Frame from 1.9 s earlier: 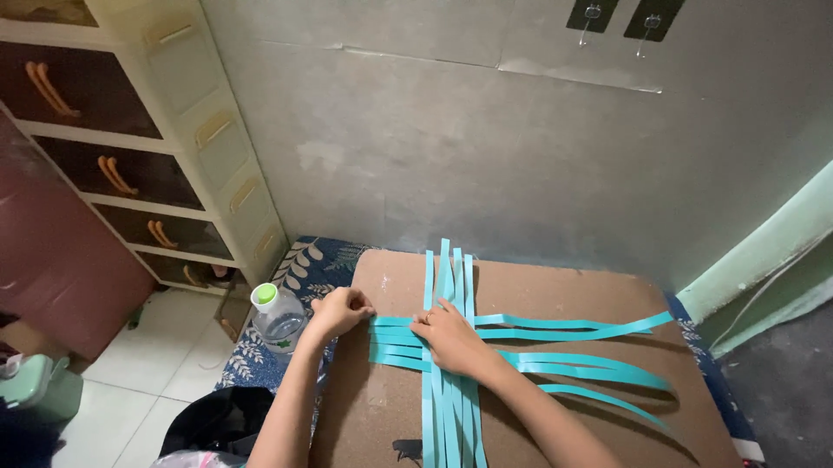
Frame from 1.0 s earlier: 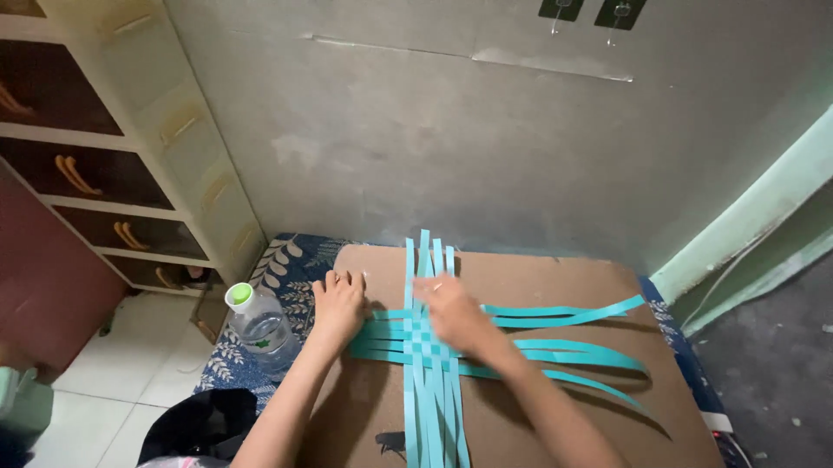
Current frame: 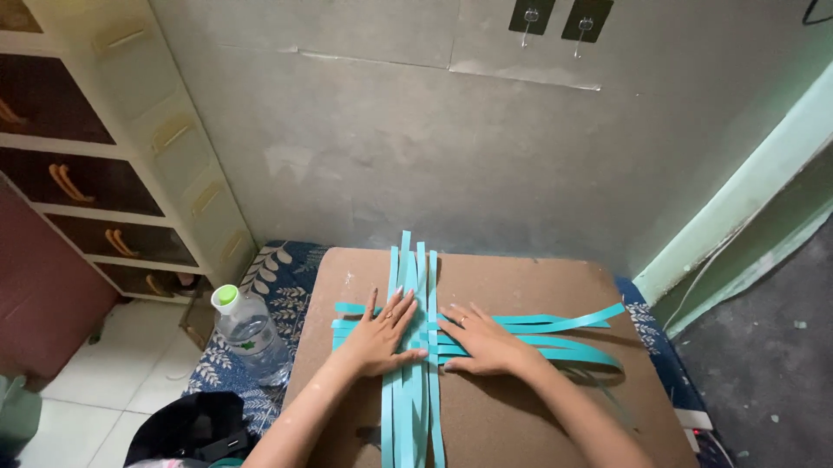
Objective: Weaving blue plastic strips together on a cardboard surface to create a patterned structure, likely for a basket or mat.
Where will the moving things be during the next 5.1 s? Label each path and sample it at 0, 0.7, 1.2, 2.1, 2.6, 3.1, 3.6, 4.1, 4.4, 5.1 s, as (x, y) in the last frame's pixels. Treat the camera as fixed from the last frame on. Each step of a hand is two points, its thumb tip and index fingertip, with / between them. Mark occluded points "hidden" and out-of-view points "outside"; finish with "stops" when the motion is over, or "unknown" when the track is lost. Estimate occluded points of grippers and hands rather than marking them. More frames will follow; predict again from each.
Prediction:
left hand: (425, 357)/(417, 302) (426, 362)/(421, 307) (422, 361)/(414, 304) (416, 376)/(400, 330) (374, 348)/(363, 315) (381, 349)/(365, 315) (390, 391)/(394, 313) (435, 350)/(425, 302) (444, 378)/(432, 308) (439, 380)/(429, 314)
right hand: (442, 370)/(436, 323) (426, 364)/(426, 325) (419, 375)/(421, 320) (425, 375)/(424, 313) (421, 378)/(420, 319) (426, 379)/(425, 320) (428, 379)/(423, 310) (440, 329)/(429, 302) (444, 373)/(435, 324) (399, 316)/(391, 307)

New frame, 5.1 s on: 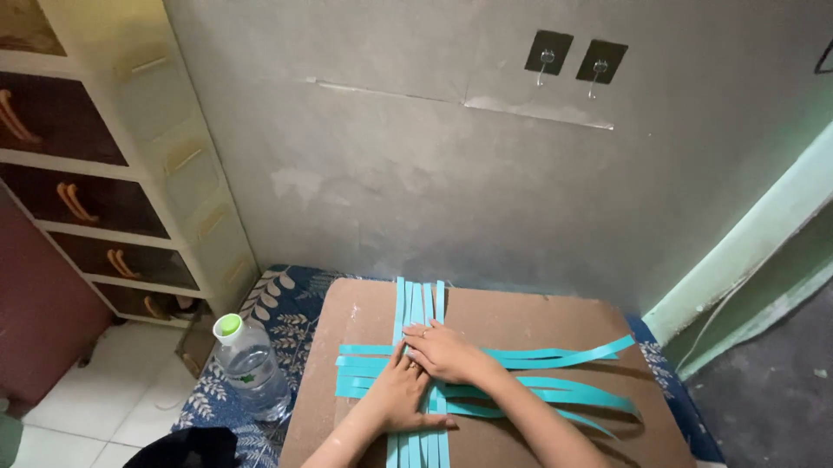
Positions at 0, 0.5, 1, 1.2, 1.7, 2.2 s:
right hand: (411, 351)/(402, 341) (396, 351)/(387, 334) (390, 367)/(382, 340) (391, 367)/(387, 338) (419, 362)/(408, 329) (483, 454)/(476, 422)

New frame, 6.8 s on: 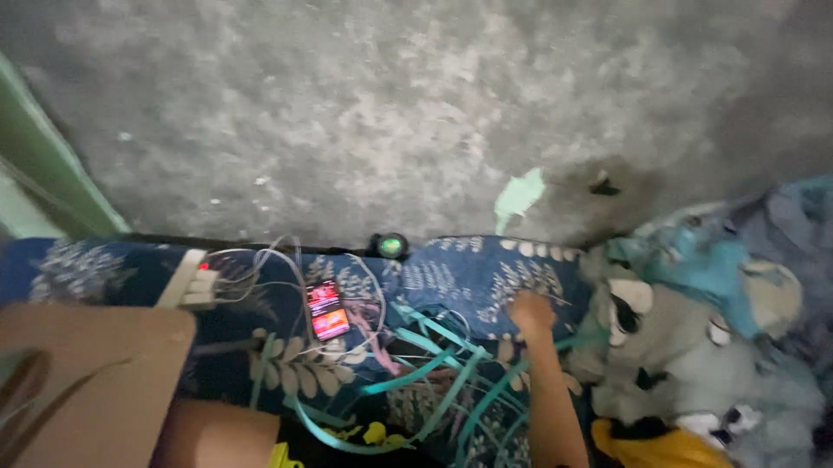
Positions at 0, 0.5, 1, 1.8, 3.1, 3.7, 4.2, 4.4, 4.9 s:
loose blue plastic strip: hidden hidden (171, 400) outside outside outside outside outside outside
right hand: (512, 303)/(515, 304) (525, 331)/(530, 324) (262, 381)/(234, 383) outside outside outside outside outside outside

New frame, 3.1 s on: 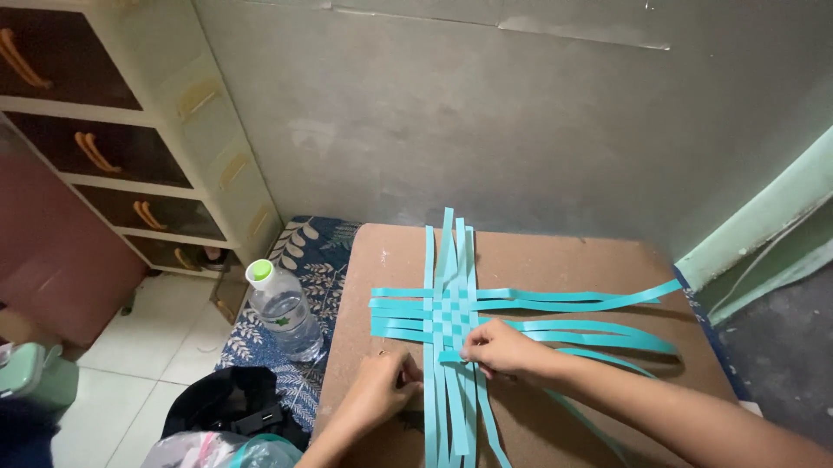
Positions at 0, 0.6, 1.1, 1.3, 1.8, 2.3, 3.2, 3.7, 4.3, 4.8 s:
loose blue plastic strip: (557, 400) (613, 425) (626, 416) (611, 408) (601, 413) (583, 407) (574, 403) (556, 414) (540, 413) (539, 415)
left hand: (418, 387)/(416, 382) (476, 408)/(473, 389) (477, 415)/(478, 392) (478, 405)/(470, 398) (478, 394)/(483, 381) (481, 409)/(477, 388) (452, 375)/(448, 364) (452, 374)/(455, 366) (428, 375)/(431, 371) (434, 372)/(430, 361)
right hand: (459, 351)/(468, 367) (531, 373)/(532, 386) (515, 359)/(514, 368) (512, 361)/(513, 378) (510, 364)/(506, 372) (492, 369)/(498, 382) (487, 371)/(486, 378) (496, 383)/(491, 380) (483, 380)/(491, 387) (478, 376)/(486, 385)

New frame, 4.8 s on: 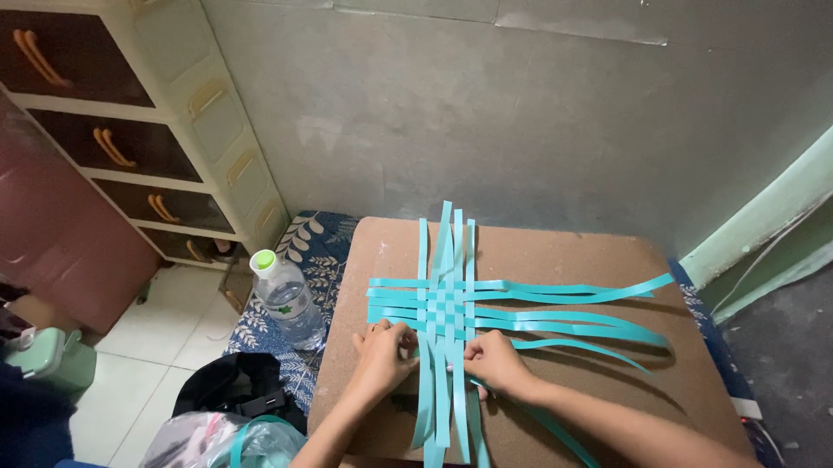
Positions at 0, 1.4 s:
loose blue plastic strip: (514, 400) (476, 346)
left hand: (417, 359)/(413, 348) (368, 325)/(363, 332)
right hand: (456, 362)/(463, 370) (484, 354)/(478, 344)

